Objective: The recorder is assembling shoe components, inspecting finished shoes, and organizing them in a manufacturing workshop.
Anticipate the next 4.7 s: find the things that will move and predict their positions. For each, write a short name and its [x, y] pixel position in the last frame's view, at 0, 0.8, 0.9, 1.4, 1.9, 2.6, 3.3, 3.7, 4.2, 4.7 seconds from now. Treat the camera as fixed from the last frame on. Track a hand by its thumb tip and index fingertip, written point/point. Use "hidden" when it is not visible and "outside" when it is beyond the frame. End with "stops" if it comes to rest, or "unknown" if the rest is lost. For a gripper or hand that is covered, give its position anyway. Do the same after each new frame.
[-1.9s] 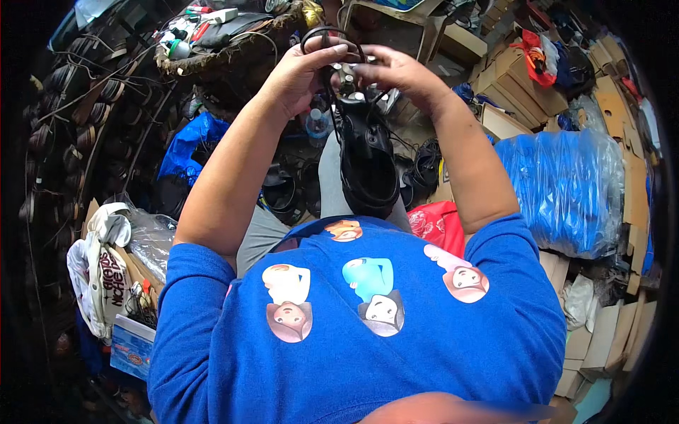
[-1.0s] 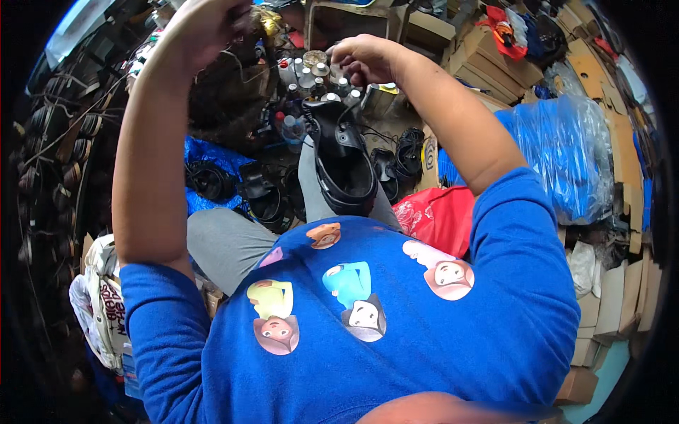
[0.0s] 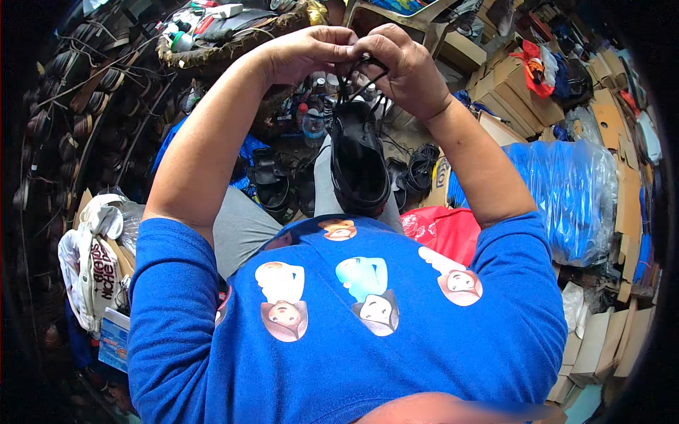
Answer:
black laced shoe upper: [359, 157] [353, 160] [353, 159] [357, 165] [358, 162] [359, 159] [363, 146] [368, 141] [353, 141] [347, 146]
left hand: [357, 54]/[374, 48] [271, 118]/[261, 126] [271, 119]/[265, 121] [348, 125]/[349, 111] [347, 118]/[346, 109] [345, 131]/[350, 116] [342, 130]/[338, 112] [374, 196]/[359, 176] [371, 202]/[352, 194] [363, 201]/[357, 192]
right hand: [363, 69]/[358, 50] [461, 147]/[453, 159] [472, 132]/[461, 142] [466, 85]/[439, 80] [362, 122]/[360, 123] [375, 128]/[374, 122] [439, 104]/[434, 89] [453, 81]/[437, 73] [523, 96]/[516, 95] [392, 153]/[383, 147]

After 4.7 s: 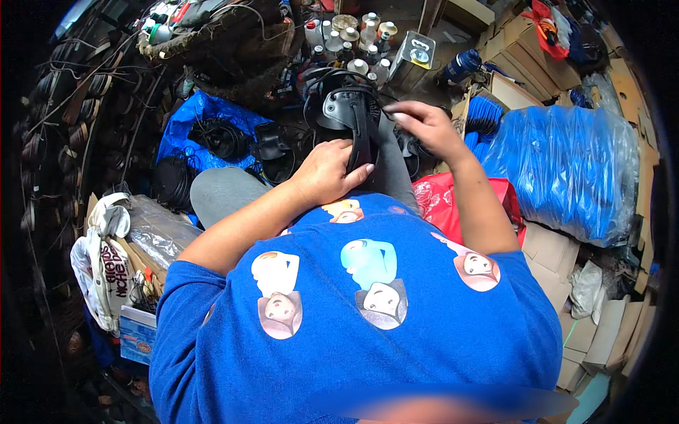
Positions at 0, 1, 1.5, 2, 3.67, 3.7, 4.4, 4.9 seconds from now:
black laced shoe upper: [348, 114] [357, 112] [349, 110] [343, 113] [372, 125] [371, 125] [352, 121] [347, 131]
left hand: [370, 173]/[362, 163] [400, 175]/[374, 168] [395, 171]/[374, 158] [404, 161]/[388, 150] [329, 76]/[328, 67] [316, 76]/[316, 65] [234, 7]/outside [469, 1]/[475, 0]
right hand: [399, 119]/[389, 113] [371, 69]/[372, 63] [376, 103]/[373, 109] [355, 97]/[367, 95] [383, 58]/[379, 65] [381, 58]/[379, 67] [419, 38]/[407, 47] [342, 59]/[330, 54]

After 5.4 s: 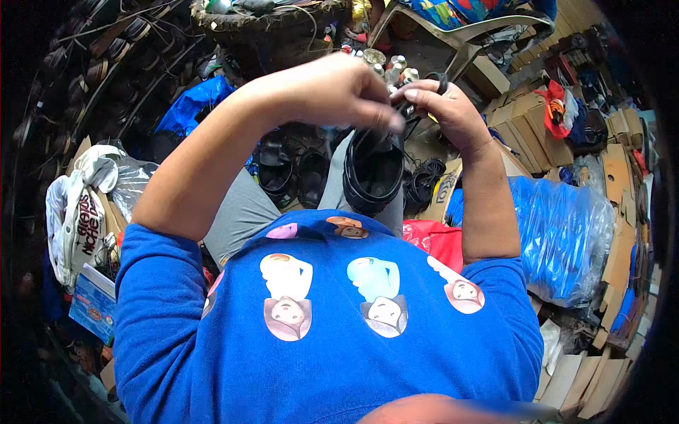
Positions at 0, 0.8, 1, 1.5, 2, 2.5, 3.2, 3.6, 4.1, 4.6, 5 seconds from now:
black laced shoe upper: [373, 164] [375, 149] [374, 146] [368, 151] [369, 154] [373, 155] [376, 157] [377, 161] [377, 166] stops
left hand: [383, 118]/[375, 104] [404, 81]/[399, 80] [394, 72]/[372, 68] [323, 116]/[318, 106] [372, 129]/[361, 115] [371, 124]/[366, 125] [386, 71]/[402, 53] [382, 121]/[389, 109] [394, 133]/[408, 121] [403, 109]/[399, 117] [389, 115]/[392, 111]
right hand: [411, 95]/[398, 99] [408, 103]/[407, 89] [438, 103]/[431, 90] [435, 175]/[426, 190] [398, 154]/[401, 147] [424, 141]/[415, 141] [400, 122]/[385, 128] [402, 116]/[395, 125] [416, 113]/[423, 108] [402, 137]/[405, 127] [403, 132]/[406, 130]

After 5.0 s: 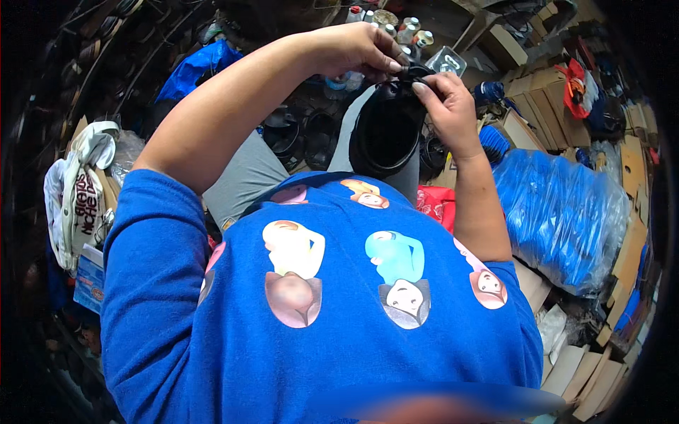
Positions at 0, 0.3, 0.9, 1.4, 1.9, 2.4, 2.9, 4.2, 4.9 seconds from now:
black laced shoe upper: [388, 125] [378, 115] [392, 85] [234, 71] [189, 115] [204, 111] stops
black leather shoe uppers: [319, 138] [319, 138] [319, 138] [319, 138] [319, 138] [319, 138] [321, 143] [375, 88] [409, 78]
left hand: [401, 71]/[405, 68] [366, 69]/[376, 63] [375, 127]/[352, 81] [213, 81]/[209, 63] [180, 121]/[178, 125] [223, 62]/[224, 56] [251, 68]/[248, 63] [339, 118]/[349, 121] [316, 83]/[321, 64]
right hand: [416, 89]/[420, 88] [416, 126]/[420, 127] [418, 126]/[432, 97] [327, 101]/[324, 65] [380, 118]/[382, 114] [346, 112]/[351, 113] [329, 130]/[331, 115] [408, 64]/[388, 63] [481, 71]/[453, 58]

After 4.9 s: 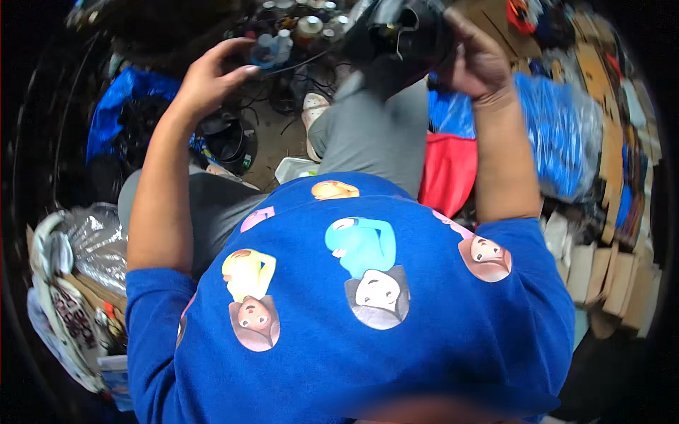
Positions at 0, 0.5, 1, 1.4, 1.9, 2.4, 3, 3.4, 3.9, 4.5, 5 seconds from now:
black leather shoe uppers: [398, 40] [443, 67] [370, 96] [368, 109] [383, 89] [440, 73] [475, 87] [473, 78] [435, 83] [426, 91] [414, 87]
black leather shoe uppers: [422, 76] [422, 76] [422, 76] [414, 78] [437, 81] [458, 120] [484, 111] [437, 107] [417, 116] [396, 114] [383, 108]
left hand: [253, 68]/[252, 45] [202, 127]/[199, 120] [195, 150]/[191, 147] [200, 157]/[196, 155] [228, 125]/[225, 122] [378, 113]/[378, 89] [400, 125]/[406, 97] [440, 76]/[426, 89] [394, 84]/[397, 96] [376, 71]/[395, 100] [357, 65]/[384, 99]
right hand: [462, 17]/[430, 7] [414, 91]/[413, 80] [360, 136]/[358, 130] [358, 143]/[357, 140] [369, 118]/[371, 112] [420, 112]/[420, 106] [454, 117]/[454, 116] [446, 117]/[442, 101] [429, 121]/[413, 102] [425, 73]/[400, 66] [412, 62]/[388, 67]

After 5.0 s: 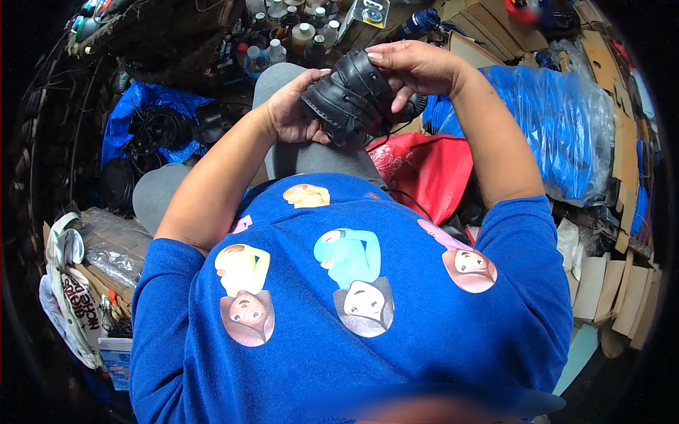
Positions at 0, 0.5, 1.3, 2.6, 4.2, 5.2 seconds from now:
black leather shoe uppers: [361, 85] [344, 78] [359, 51] hidden [360, 71] [368, 67]
black leather shoe uppers: [334, 110] [329, 112] [353, 72] hidden [331, 93] hidden
left hand: [325, 70]/[356, 101] [292, 53]/[339, 87] [293, 57]/[302, 63] [288, 133]/[292, 124] [300, 81]/[289, 60] [341, 98]/[341, 76]
right hand: [373, 59]/[355, 68] [347, 73]/[331, 67] [385, 81]/[379, 57] [388, 90]/[388, 88] [352, 121]/[360, 117] [315, 154]/[310, 135]

